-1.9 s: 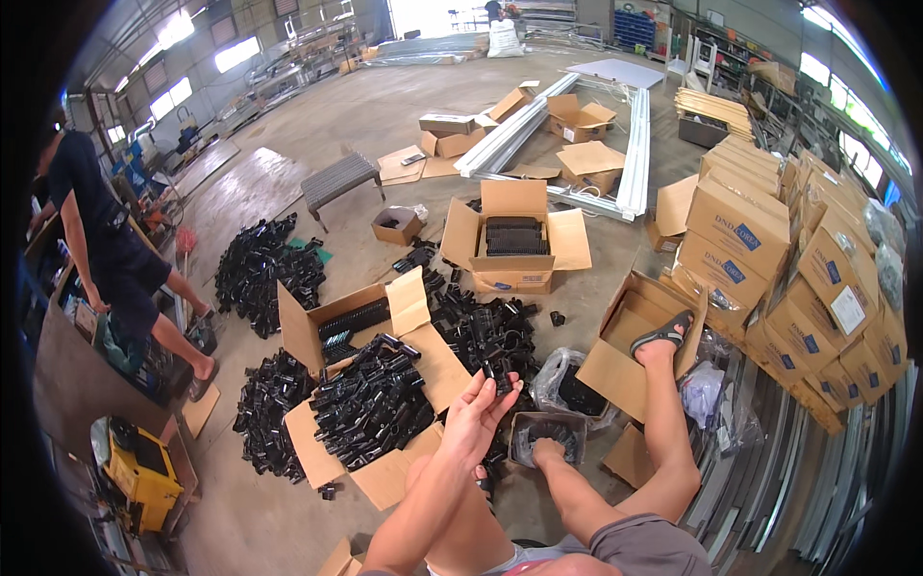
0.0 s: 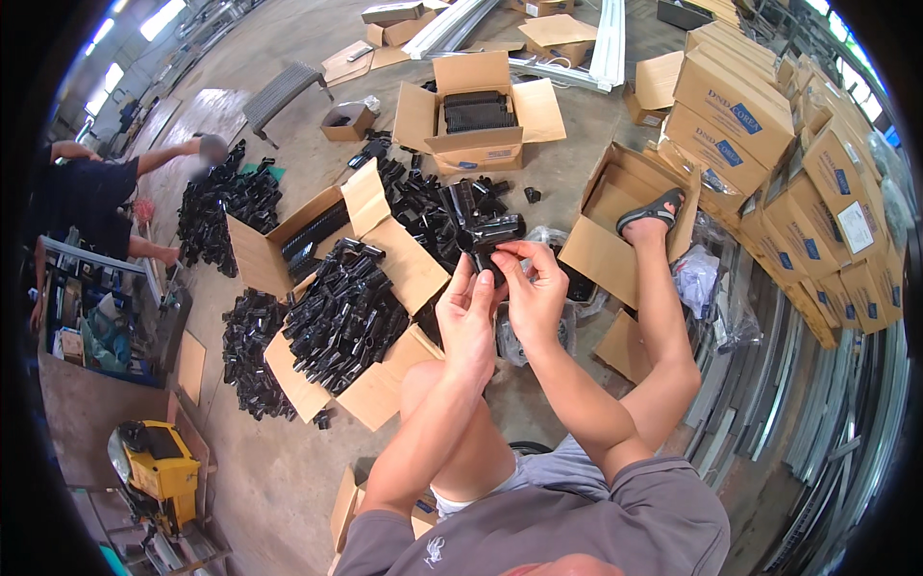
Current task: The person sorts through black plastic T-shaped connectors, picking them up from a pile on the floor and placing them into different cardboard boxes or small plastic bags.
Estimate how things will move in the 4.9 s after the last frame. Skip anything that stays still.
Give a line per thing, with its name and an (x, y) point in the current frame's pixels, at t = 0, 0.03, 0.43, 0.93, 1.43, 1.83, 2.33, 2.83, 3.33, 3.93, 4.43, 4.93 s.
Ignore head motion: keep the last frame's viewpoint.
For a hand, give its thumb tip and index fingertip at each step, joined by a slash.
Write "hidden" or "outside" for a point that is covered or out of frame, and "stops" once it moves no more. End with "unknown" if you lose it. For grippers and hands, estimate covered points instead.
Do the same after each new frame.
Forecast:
black T-shaped connector: (480, 230) (481, 231) (483, 231) (482, 234) (478, 234) (478, 233) (490, 235) (490, 237) (524, 249) (458, 286) hidden hidden
left hand: (488, 272)/(480, 249) (489, 272)/(479, 249) (487, 271)/(468, 248) (488, 274)/(465, 250) (485, 275)/(468, 250) (480, 277)/(463, 250) (488, 279)/(468, 252) (487, 280)/(471, 252) (518, 283)/(497, 256) (443, 277)/(458, 276) (468, 277)/(474, 277) (463, 308)/(454, 322)
right hand: (497, 255)/(504, 247) (497, 254)/(505, 246) (495, 254)/(499, 248) (500, 262)/(502, 252) (494, 256)/(504, 255) (495, 262)/(500, 254) (505, 263)/(508, 254) (502, 265)/(505, 255) (528, 265)/(531, 265) (540, 339)/(536, 347) (500, 375)/(496, 384) (536, 383)/(532, 394)

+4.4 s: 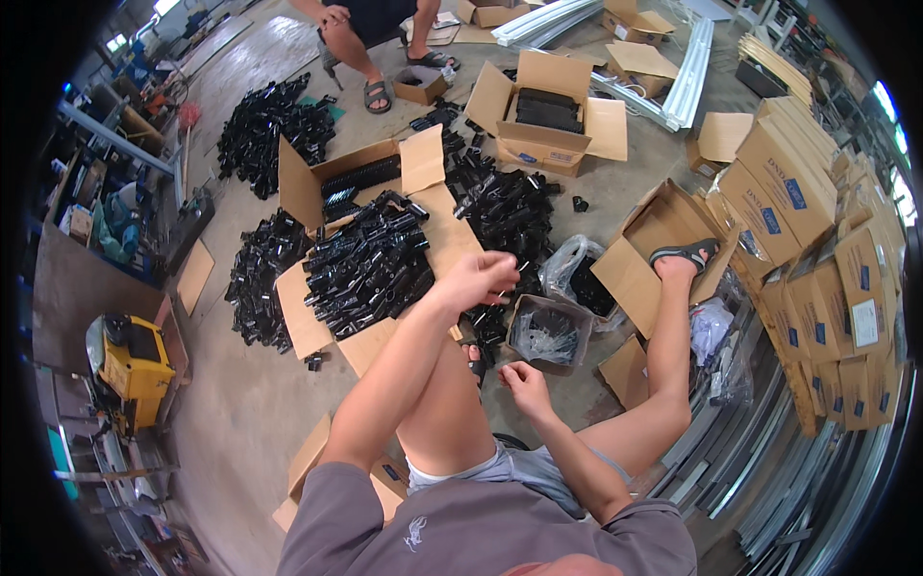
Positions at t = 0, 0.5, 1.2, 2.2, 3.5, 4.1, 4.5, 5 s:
nested stack of black connector halves: hidden hidden hidden (355, 175) (343, 209) (349, 163) (570, 207) (577, 223)
left hand: (512, 259)/(513, 262) (501, 286)/(486, 297) (451, 246)/(465, 239) (336, 207)/(337, 205) (350, 216)/(319, 208) (361, 160)/(337, 159) (551, 201)/(552, 173) (573, 203)/(576, 187)
right hand: (506, 364)/(499, 372) (537, 381)/(530, 391) (565, 341)/(559, 335) (575, 233)/(585, 224) (581, 264)/(588, 266) (579, 262)/(582, 264) (569, 258)/(573, 259) (567, 255)/(571, 256)

